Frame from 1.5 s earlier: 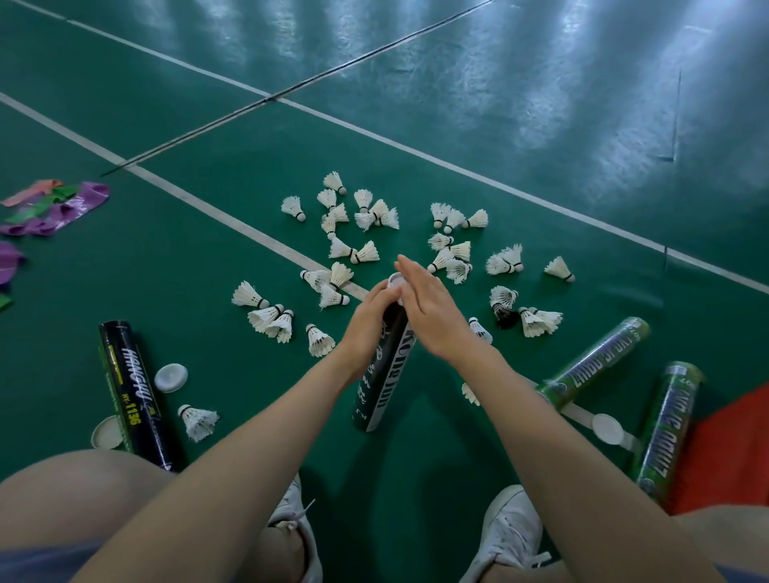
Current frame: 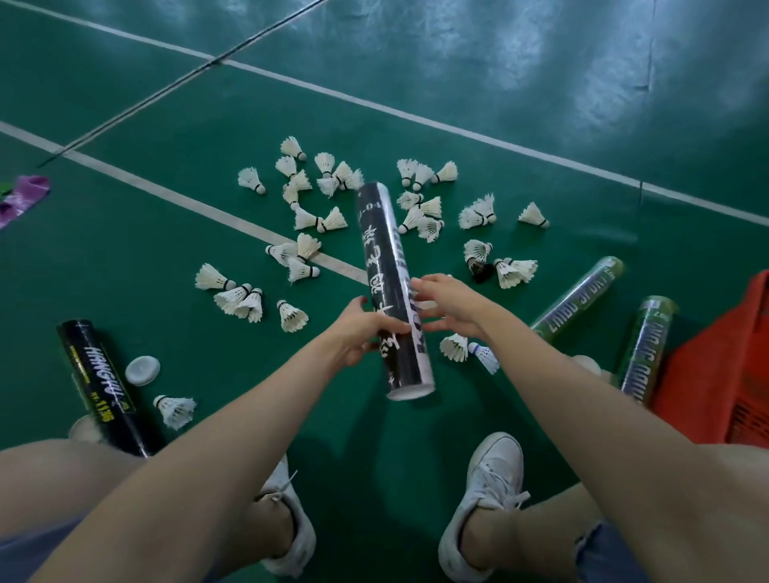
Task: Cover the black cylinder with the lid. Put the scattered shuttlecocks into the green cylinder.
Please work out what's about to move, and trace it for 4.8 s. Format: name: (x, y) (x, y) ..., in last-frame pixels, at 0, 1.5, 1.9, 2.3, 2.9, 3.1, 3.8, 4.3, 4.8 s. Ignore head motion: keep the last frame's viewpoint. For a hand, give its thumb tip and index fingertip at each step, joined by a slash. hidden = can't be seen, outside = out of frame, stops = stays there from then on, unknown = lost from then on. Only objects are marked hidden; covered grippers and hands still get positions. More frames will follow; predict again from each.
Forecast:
black Kong Jun shuttlecock tube: (394, 288) (352, 373) (335, 368) (332, 363) (347, 371) stops
green shuttlecock tube: (574, 302) (574, 302) (574, 302) (571, 307) (551, 254) (508, 209) (411, 225) (352, 287) (349, 318)
left hand: (408, 331)/(379, 303) (385, 356)/(384, 347) (435, 337)/(429, 324) (464, 331)/(449, 326) (517, 264)/(504, 272) (516, 238)/(495, 230) (419, 257)/(406, 204) (381, 294)/(379, 261) (384, 324)/(379, 287)
right hand: (407, 283)/(412, 285) (434, 342)/(429, 342) (497, 328)/(487, 315) (525, 325)/(538, 321) (505, 288)/(543, 280) (481, 288)/(514, 253) (420, 200)/(462, 167) (421, 263)/(434, 260) (455, 346)/(448, 331)

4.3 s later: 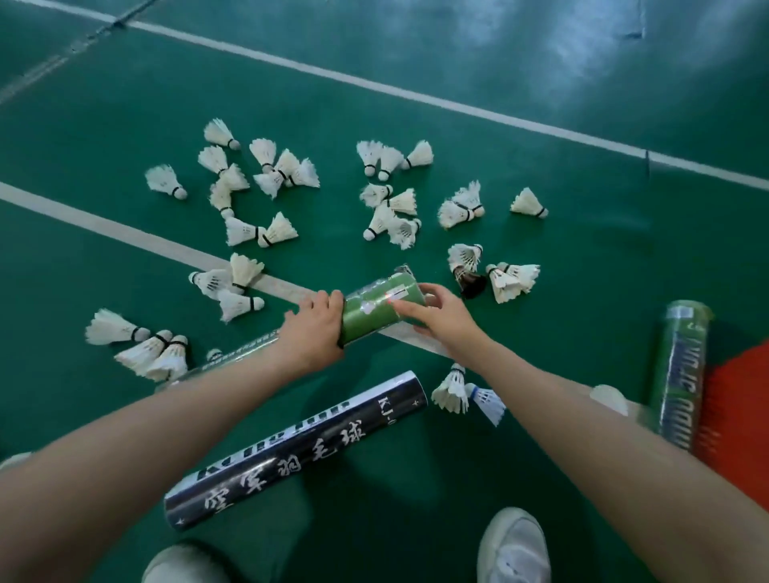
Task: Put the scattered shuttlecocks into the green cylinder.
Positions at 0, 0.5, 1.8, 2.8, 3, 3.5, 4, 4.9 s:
green shuttlecock tube: (300, 337) (304, 372) (300, 379) (311, 370) (297, 379) (317, 397) (309, 390) (285, 321)
white shuttlecock with blue band: (488, 403) (488, 403) (488, 403) (488, 403) (488, 403) (478, 364) hidden hidden
left hand: (342, 345)/(335, 297) (352, 375)/(342, 322) (368, 372)/(355, 317) (366, 374)/(360, 317) (359, 380)/(357, 327) (377, 400)/(367, 343) (367, 385)/(353, 329) (333, 305)/(308, 264)
right hand: (393, 303)/(412, 289) (448, 396)/(437, 374) (448, 303)/(436, 303) (441, 293)/(424, 301) (457, 335)/(458, 333) (480, 376)/(488, 358) (426, 316)/(438, 299) (403, 247)/(400, 227)

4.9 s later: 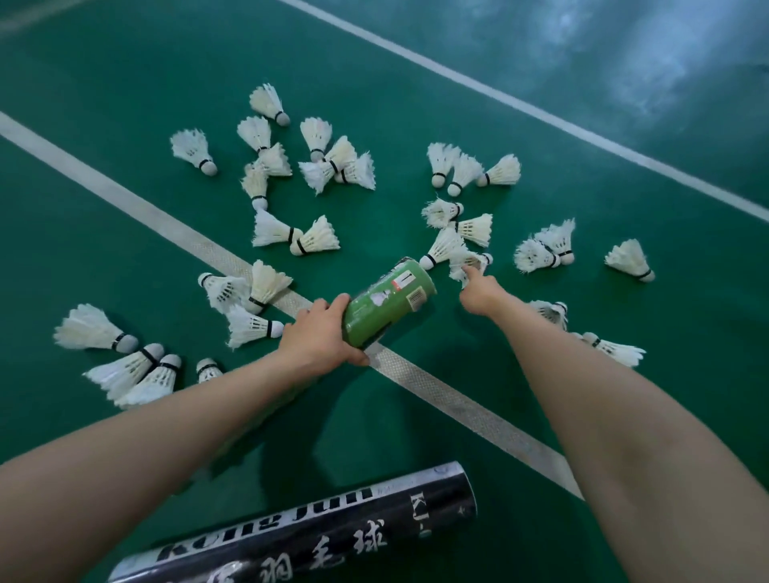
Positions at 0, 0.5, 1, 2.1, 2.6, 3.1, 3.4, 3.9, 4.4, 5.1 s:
green shuttlecock tube: (306, 361) (304, 380) (287, 398) (291, 358) (266, 395) (169, 458) (92, 500) (95, 476) (91, 502) (72, 509)
white feather shuttlecock: (469, 263) (451, 267) (429, 306) (380, 261) (364, 286) hidden hidden hidden hidden hidden
white feather shuttlecock: (442, 248) (442, 248) (442, 248) (438, 245) (404, 298) hidden hidden hidden hidden hidden
white feather shuttlecock: (251, 327) (251, 327) (251, 327) (251, 327) (251, 327) (251, 327) (251, 327) (242, 312) (289, 309) hidden
left hand: (374, 361)/(349, 295) (368, 379)/(344, 309) (356, 399)/(338, 324) (350, 356)/(324, 299) (333, 398)/(309, 325) (266, 433)/(236, 351) (208, 443)/(180, 369) (167, 442)/(126, 385) (180, 454)/(143, 386) (185, 457)/(159, 382)
right hand: (470, 292)/(468, 263) (476, 268)/(470, 266) (446, 272)/(424, 291) (424, 251)/(426, 254) (407, 287)/(400, 306) (310, 301)/(340, 275) (261, 315)/(266, 322) (260, 346)/(234, 321) (286, 312)/(289, 314) (239, 323)/(218, 340)

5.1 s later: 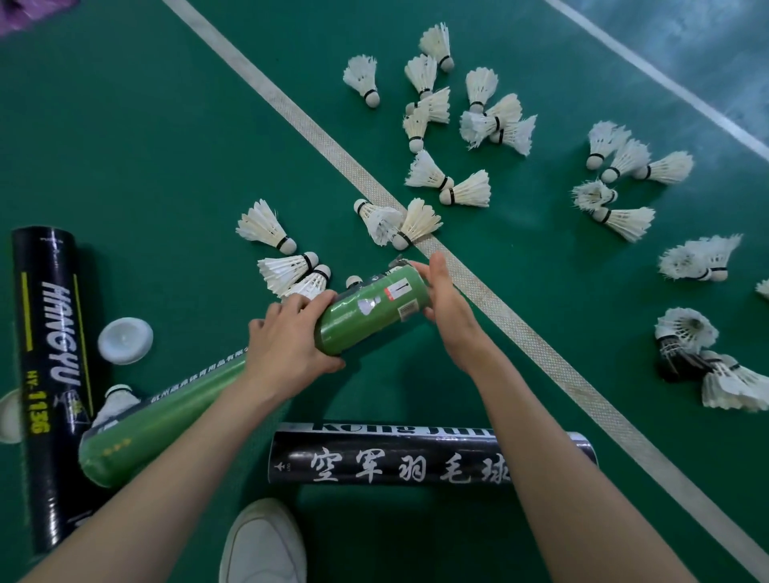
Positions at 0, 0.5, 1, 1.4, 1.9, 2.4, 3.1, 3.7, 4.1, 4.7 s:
green shuttlecock tube: (258, 373) (273, 354) (285, 350) (290, 369) (326, 364) (366, 344) (334, 315) (318, 326) (415, 337) (489, 289)
white feather shuttlecock: (353, 282) (353, 282) (358, 320) (471, 268) (497, 282) (552, 276) hidden hidden hidden hidden
cream feather shuttlecock: (418, 222) (418, 222) (418, 222) (418, 222) (418, 222) (418, 222) (418, 222) (473, 226) (572, 248) hidden
left hand: (348, 358)/(334, 287) (331, 344)/(294, 284) (342, 344)/(301, 287) (364, 358)/(335, 289) (402, 363)/(390, 292) (429, 353)/(422, 276) (380, 318)/(348, 261) (390, 314)/(364, 255) (494, 339)/(485, 263) (561, 316)/(559, 250)
right hand: (436, 250)/(395, 263) (349, 304)/(365, 290) (374, 311)/(383, 306) (491, 274)/(505, 259) (509, 277)/(511, 251) (553, 275)/(571, 253) (458, 222)/(451, 208) (493, 223)/(488, 222) (592, 264)/(571, 265) (669, 271)/(644, 270)

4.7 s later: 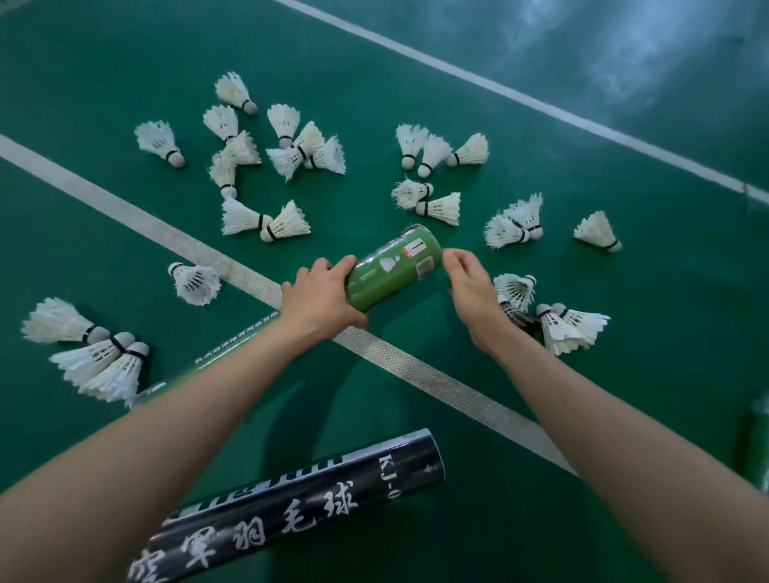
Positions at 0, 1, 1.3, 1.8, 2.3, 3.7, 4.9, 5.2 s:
green shuttlecock tube: (294, 319) (285, 315) (256, 328) (64, 388) hidden (352, 361) (227, 349) (138, 352)
cream feather shuttlecock: (441, 208) (426, 227) (433, 230) (592, 30) hidden hidden hidden hidden
left hand: (369, 322)/(356, 260) (345, 307)/(322, 254) (339, 330)/(324, 262) (253, 447)/(218, 189) unknown
right hand: (447, 252)/(436, 255) (421, 226)/(437, 217) (443, 221)/(444, 208) unknown

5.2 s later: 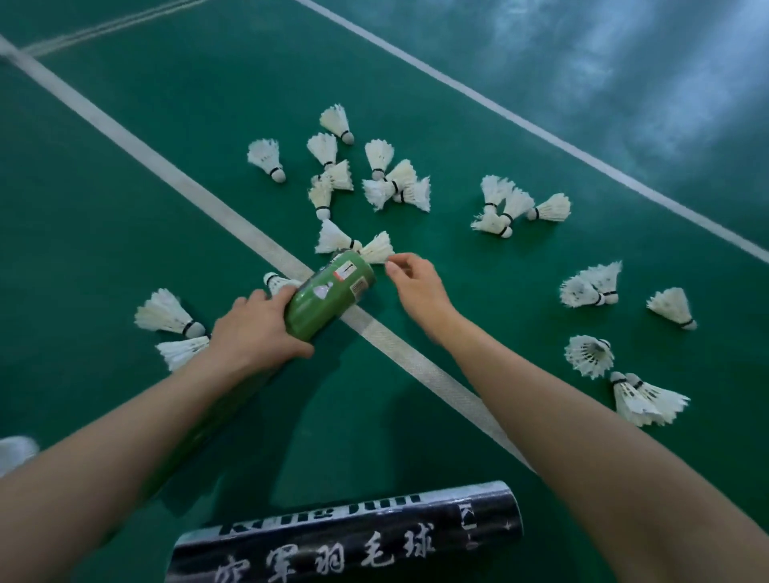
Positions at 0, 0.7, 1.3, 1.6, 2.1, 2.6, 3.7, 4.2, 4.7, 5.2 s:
green shuttlecock tube: (250, 358) (251, 358) (276, 372) outside hidden hidden (177, 351) (216, 344) (233, 378) (296, 509)
cream feather shuttlecock: (376, 249) (402, 258) (520, 231) hidden hidden hidden hidden hidden hidden hidden
white feather shuttlecock: (335, 238) (335, 238) (335, 238) (335, 238) (335, 238) (335, 238) (335, 238) (360, 264) (404, 267) outside
left hand: (317, 345)/(305, 281) (312, 352)/(299, 288) (375, 396)/(358, 249) (435, 555)/(436, 257) unknown
right hand: (390, 264)/(386, 263) (412, 257)/(414, 253) (494, 272)/(567, 162) unknown

